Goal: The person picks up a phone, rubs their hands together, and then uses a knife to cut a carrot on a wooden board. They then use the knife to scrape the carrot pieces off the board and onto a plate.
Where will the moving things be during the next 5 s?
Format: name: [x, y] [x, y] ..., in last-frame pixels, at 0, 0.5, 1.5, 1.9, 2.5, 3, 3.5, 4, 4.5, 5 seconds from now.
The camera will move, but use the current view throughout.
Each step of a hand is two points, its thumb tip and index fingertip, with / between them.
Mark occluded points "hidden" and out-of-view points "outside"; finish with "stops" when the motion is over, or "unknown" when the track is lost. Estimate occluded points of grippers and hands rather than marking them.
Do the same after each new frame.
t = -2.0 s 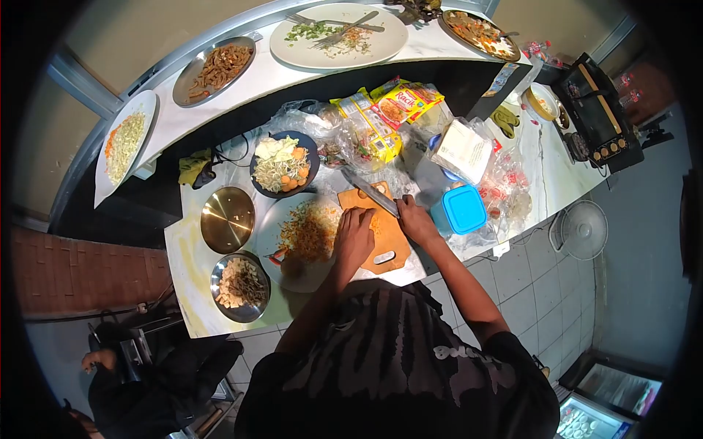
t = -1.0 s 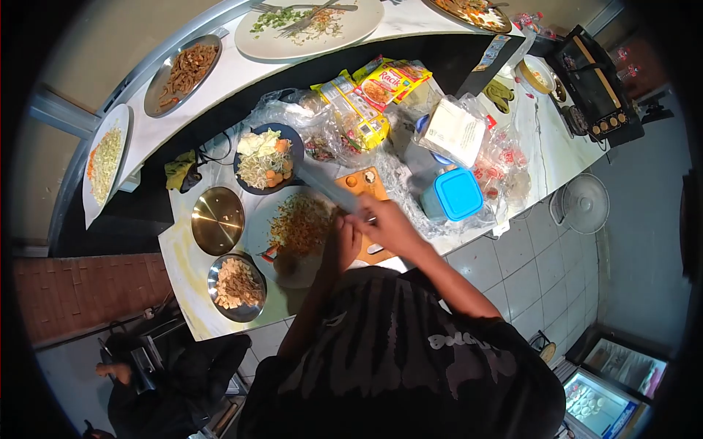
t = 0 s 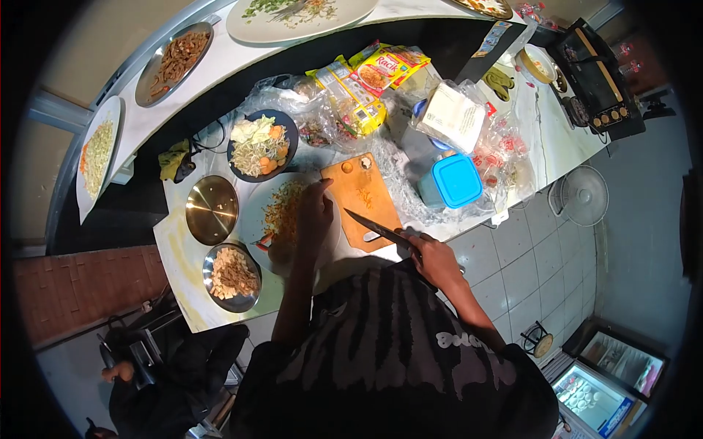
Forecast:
kitchen knife with black handle: [387, 233] [400, 226] [409, 219] [402, 219] [401, 217] [402, 219] [405, 223] [405, 224] [399, 225] [387, 228]
left hand: [324, 196]/[330, 181] [325, 247]/[318, 245] [356, 211]/[353, 185] [354, 211]/[360, 185] [354, 201]/[365, 177] [360, 197]/[373, 177] [368, 202]/[387, 187] [363, 202]/[378, 187] [371, 208]/[370, 182] [354, 204]/[354, 194]
right hand: [414, 249]/[405, 231] [426, 240]/[424, 229] [425, 240]/[427, 227] [417, 241]/[419, 226] [417, 240]/[417, 224] [419, 241]/[417, 225] [421, 244]/[420, 227] [422, 246]/[421, 231] [420, 246]/[416, 228] [407, 245]/[401, 226]

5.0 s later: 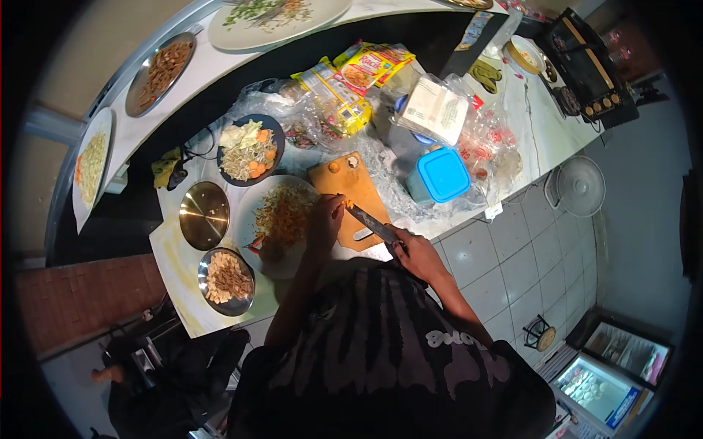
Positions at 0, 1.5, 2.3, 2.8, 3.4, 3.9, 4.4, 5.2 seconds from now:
kitchen knife with black handle: [376, 226] [390, 214] [380, 228] [377, 229] [358, 234] [384, 218] [382, 229] [374, 228]
left hand: [343, 203]/[342, 193] [337, 212]/[337, 194] [346, 216]/[345, 192] [349, 208]/[352, 193] [340, 247]/[319, 215] [341, 224]/[325, 200] [345, 211]/[339, 203] [337, 208]/[334, 205]
right hand: [396, 242]/[390, 224] [413, 232]/[411, 215] [402, 247]/[396, 228] [398, 247]/[393, 229] [382, 247]/[372, 228] [408, 237]/[402, 217] [409, 248]/[400, 228] [400, 241]/[390, 224]

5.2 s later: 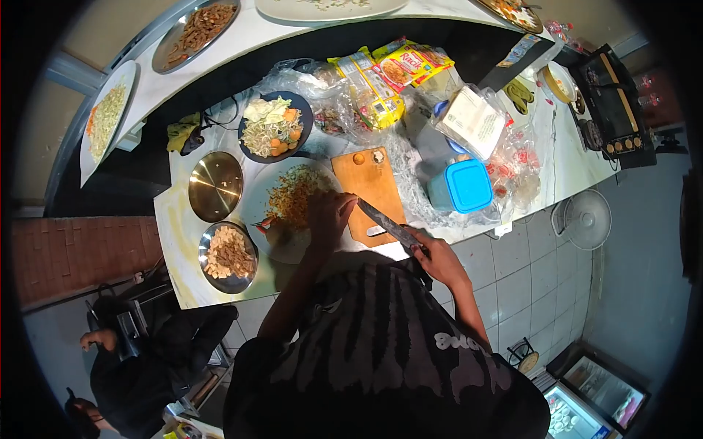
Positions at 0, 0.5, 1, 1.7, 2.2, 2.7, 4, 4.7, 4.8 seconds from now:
kitchen knife with black handle: [390, 226] [370, 208] [397, 199] [393, 207] [389, 210] [386, 205] [382, 203] [379, 189] [378, 188]
round carrot chunk: [358, 159] [358, 159] [358, 161] [372, 179] [367, 186] stops
left hand: [356, 201]/[353, 197] [279, 220]/[266, 205] [354, 179]/[351, 155] [378, 184]/[373, 175] [371, 184]/[368, 176] stops
right hand: [414, 244]/[407, 225] [399, 230]/[391, 208] [413, 234]/[411, 206] [409, 242]/[407, 214] [405, 241]/[401, 213] [404, 244]/[399, 215] [396, 250]/[394, 211] [394, 230]/[391, 193] [394, 227]/[390, 191]

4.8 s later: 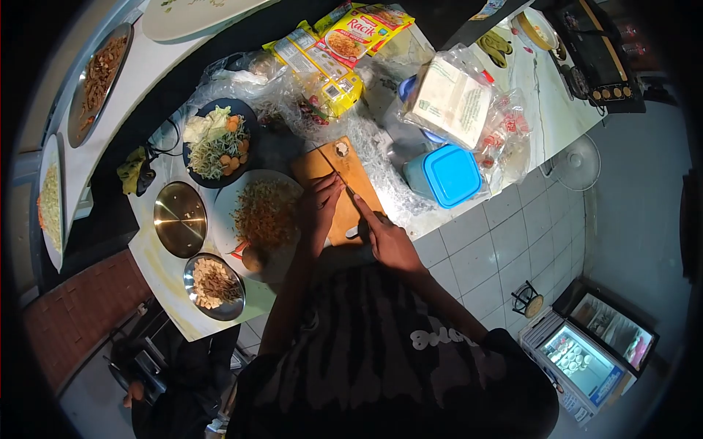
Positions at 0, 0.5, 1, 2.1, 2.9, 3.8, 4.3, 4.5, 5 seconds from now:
kitchen knife with black handle: [347, 189] [346, 184] [349, 189] [382, 204] [385, 213] [377, 216] [369, 224] [368, 217] [366, 217]
round carrot chunk: [339, 181] [339, 179] [340, 181] [316, 169] hidden [315, 170] stops
round carrot slice: hidden hidden hidden [352, 177] [352, 177] [350, 192] [347, 196] [346, 198] [343, 202]
left hand: [341, 183]/[338, 175] [341, 183]/[337, 174] [341, 184]/[338, 174] [323, 171]/[316, 160] [333, 175]/[327, 160] [359, 194]/[350, 180] [323, 205]/[331, 201] [349, 201]/[342, 193] [352, 197]/[347, 188]
right hand: [373, 228]/[362, 191] [371, 221]/[359, 187] [369, 226]/[360, 193] [406, 241]/[401, 212] [403, 248]/[400, 219] [395, 242]/[389, 216] [392, 259]/[382, 232] [392, 250]/[389, 227] [384, 246]/[377, 220]

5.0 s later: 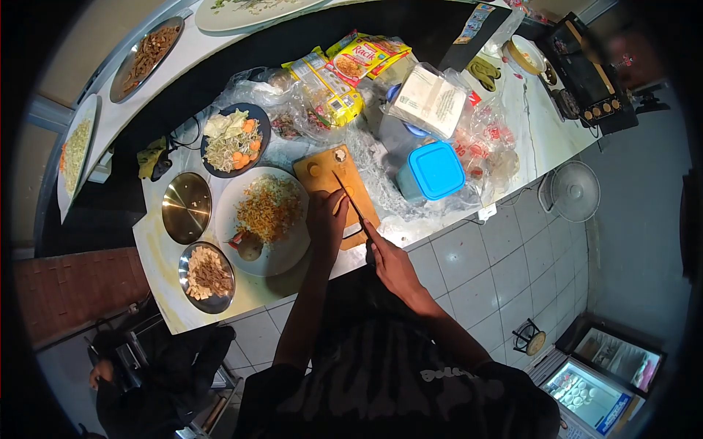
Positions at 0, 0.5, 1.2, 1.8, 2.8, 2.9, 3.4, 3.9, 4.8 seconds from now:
left hand: [347, 198]/[343, 188] [347, 197]/[342, 189] [347, 196]/[344, 174] [338, 195]/[345, 173] [346, 202]/[342, 196] stops

